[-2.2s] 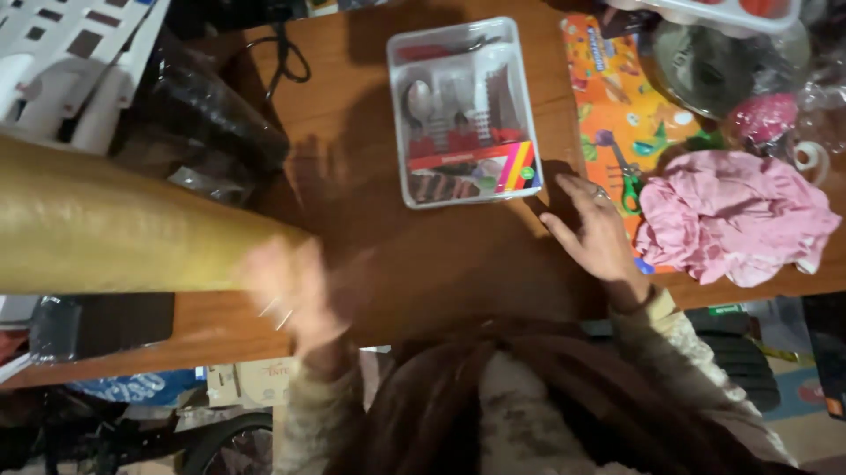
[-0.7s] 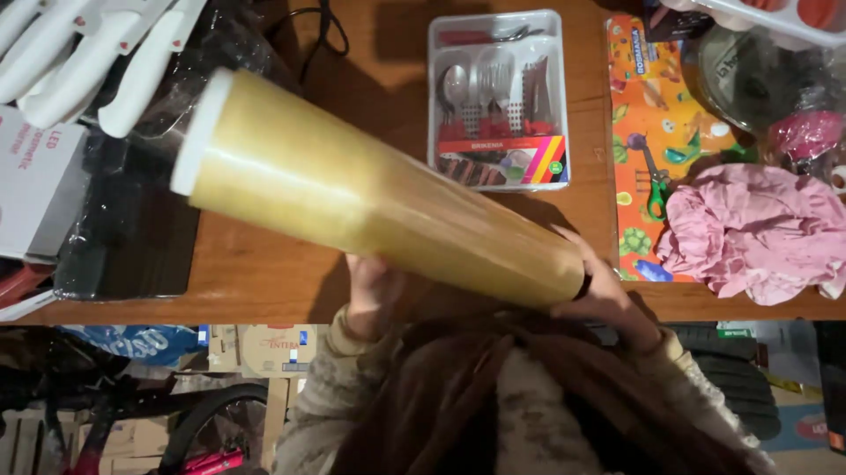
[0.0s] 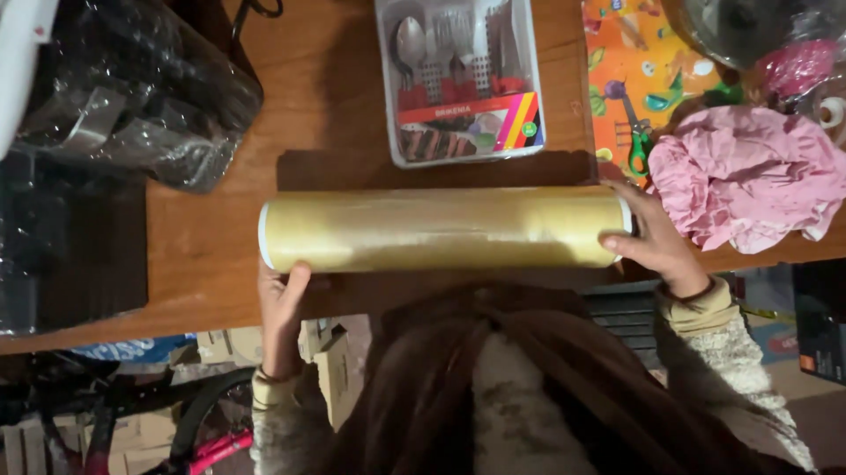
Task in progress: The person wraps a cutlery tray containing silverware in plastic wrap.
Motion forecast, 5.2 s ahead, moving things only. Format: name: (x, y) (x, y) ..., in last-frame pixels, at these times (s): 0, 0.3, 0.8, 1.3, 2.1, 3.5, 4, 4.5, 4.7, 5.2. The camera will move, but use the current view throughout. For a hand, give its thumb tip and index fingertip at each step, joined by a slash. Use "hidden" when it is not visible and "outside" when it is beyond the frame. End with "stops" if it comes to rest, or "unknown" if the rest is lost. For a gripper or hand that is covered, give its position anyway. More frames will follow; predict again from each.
yellowish roll of plastic wrap: (446, 228) (449, 217) (456, 219) (458, 226) (312, 141) outside outside outside outside outside
white cutlery tray with red-handled silverware: (460, 69) (460, 69) (460, 69) (460, 69) outside (473, 161) stops
left hand: (298, 265)/(291, 239) (304, 253)/(309, 241) (299, 245)/(272, 236) (298, 237)/(311, 241) (77, 273)/(94, 247) outside (273, 3)/outside (381, 38)/outside (381, 43)/outside (380, 27)/outside
right hand: (602, 241)/(606, 184) (615, 192)/(609, 192) (601, 211)/(602, 166) (610, 218)/(604, 196) (464, 56)/(450, 7) outside outside (515, 14)/outside (516, 23)/outside (510, 1)/outside

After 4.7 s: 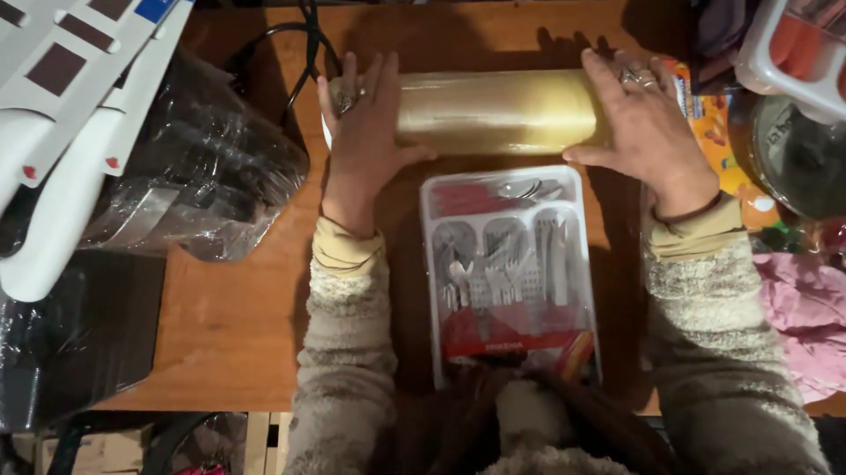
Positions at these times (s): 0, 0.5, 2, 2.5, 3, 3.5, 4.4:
yellowish roll of plastic wrap: (492, 112) (501, 83) stops
left hand: (432, 156)/(390, 52) (433, 139)/(395, 46) (459, 80)/(459, 78) (461, 61)/(454, 74) (460, 56)/(453, 73) (457, 64)/(457, 65) (455, 66)/(454, 62)
right hand: (565, 160)/(590, 52) (560, 132)/(587, 67) (559, 131)/(582, 78) stops

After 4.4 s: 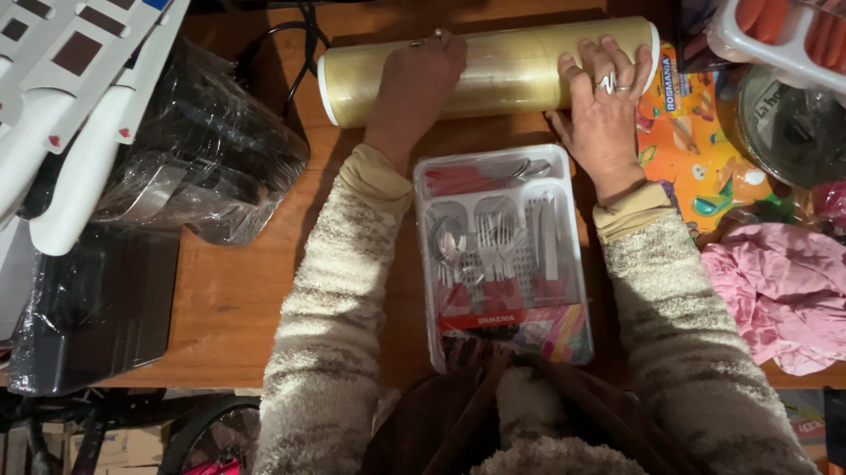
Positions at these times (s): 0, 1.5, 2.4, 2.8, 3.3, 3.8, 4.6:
yellowish roll of plastic wrap: (489, 73) (488, 85) (488, 88) (491, 85) (488, 90) stops
left hand: (448, 58)/(447, 54) (449, 88)/(450, 81) (447, 83)/(443, 82) (456, 79)/(449, 78) (449, 85)/(448, 76) stops
right hand: (554, 116)/(569, 66) (543, 78)/(555, 77) (620, 87)/(631, 70) (573, 98)/(584, 72) (580, 103)/(592, 73) stops

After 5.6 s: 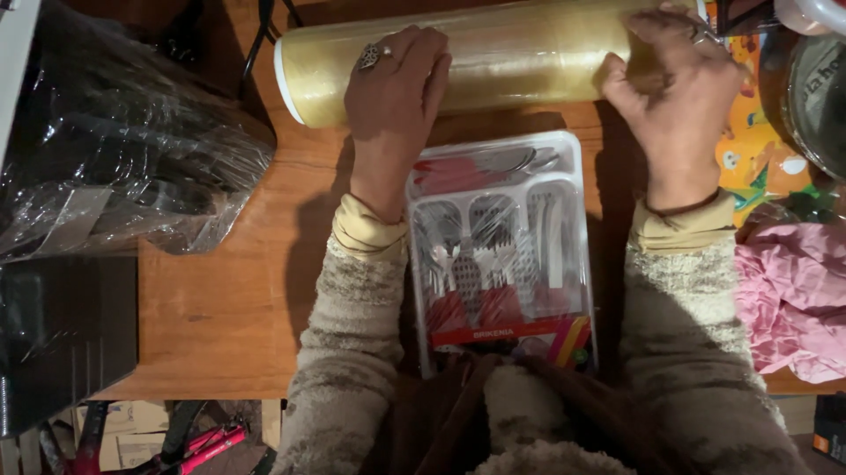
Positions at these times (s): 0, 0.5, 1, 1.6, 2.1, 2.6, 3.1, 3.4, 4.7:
left hand: (445, 57)/(441, 39) (443, 56)/(441, 42) (443, 55)/(440, 39) (444, 54)/(439, 39) (443, 56)/(438, 41) (444, 59)/(439, 45) (440, 59)/(441, 47) (440, 61)/(440, 50) (459, 94)/(472, 82)
right hand: (618, 68)/(636, 29) (633, 60)/(634, 31) (650, 50)/(657, 21) (638, 62)/(640, 30) (665, 39)/(658, 29) (668, 48)/(672, 17) (595, 62)/(605, 45) (590, 62)/(595, 49) (612, 55)/(617, 51)

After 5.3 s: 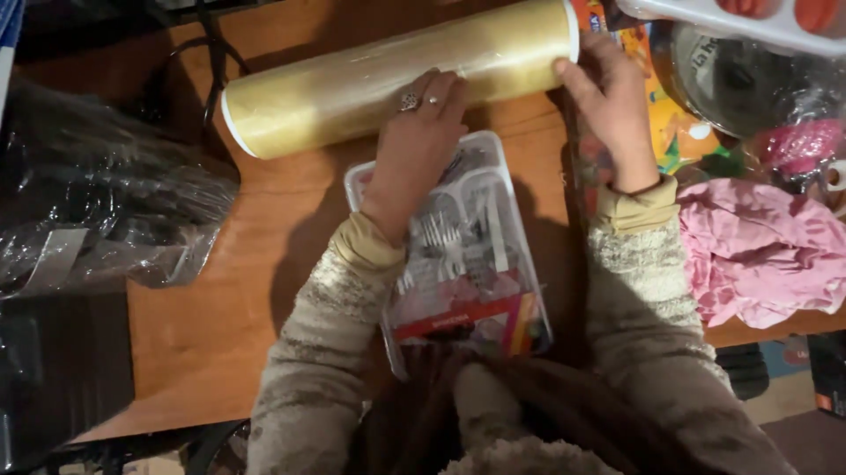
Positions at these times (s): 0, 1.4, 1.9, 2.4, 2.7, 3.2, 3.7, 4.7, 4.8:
left hand: (462, 135)/(460, 84) (517, 93)/(496, 42) (512, 76)/(494, 25) (540, 65)/(502, 29) (535, 52)/(503, 26) (450, 89)/(440, 43) (366, 134)/(346, 67) (372, 130)/(351, 66) (368, 131)/(345, 77)
right hand: (567, 60)/(581, 33) (547, 84)/(549, 73) (546, 82)/(548, 73) (546, 85)/(545, 74) (545, 85)/(546, 72) (552, 80)/(572, 15) (557, 70)/(558, 53) (563, 55)/(566, 51) (564, 53)/(566, 52)

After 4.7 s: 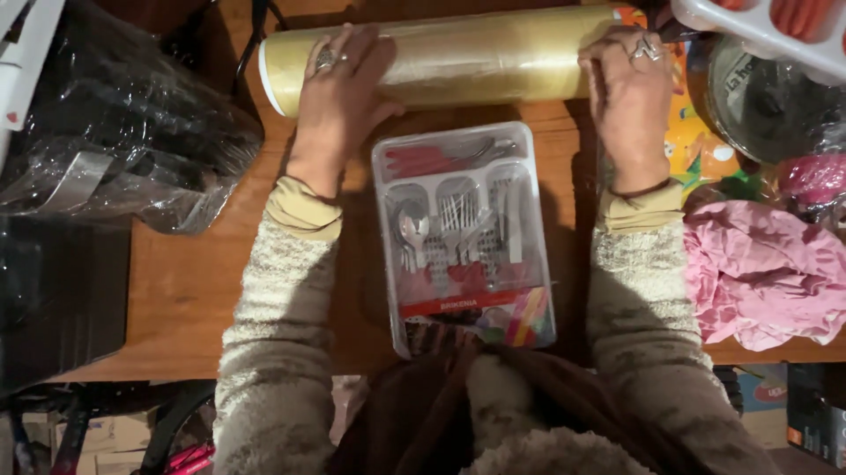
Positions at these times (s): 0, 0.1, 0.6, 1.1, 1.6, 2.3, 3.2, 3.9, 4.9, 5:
yellowish roll of plastic wrap: (443, 62) (442, 63) (443, 66) (441, 68) (446, 80) (443, 87) (451, 87) (443, 80) stops
left hand: (395, 111)/(386, 44) (392, 112)/(379, 54) (362, 103)/(356, 73) (352, 93)/(348, 80) (347, 112)/(357, 102) (350, 94)/(343, 87) (333, 15)/(312, 13) (341, 39)/(326, 26) (368, 117)/(371, 110) (367, 115)/(368, 107)
right hand: (591, 64)/(594, 60) (592, 62)/(594, 61) (593, 60)/(601, 60) (604, 73)/(595, 50) (615, 70)/(599, 51) (622, 65)/(614, 56) (655, 14)/(637, 0) (607, 42)/(599, 25) (597, 70)/(595, 70) (591, 72)/(590, 71)

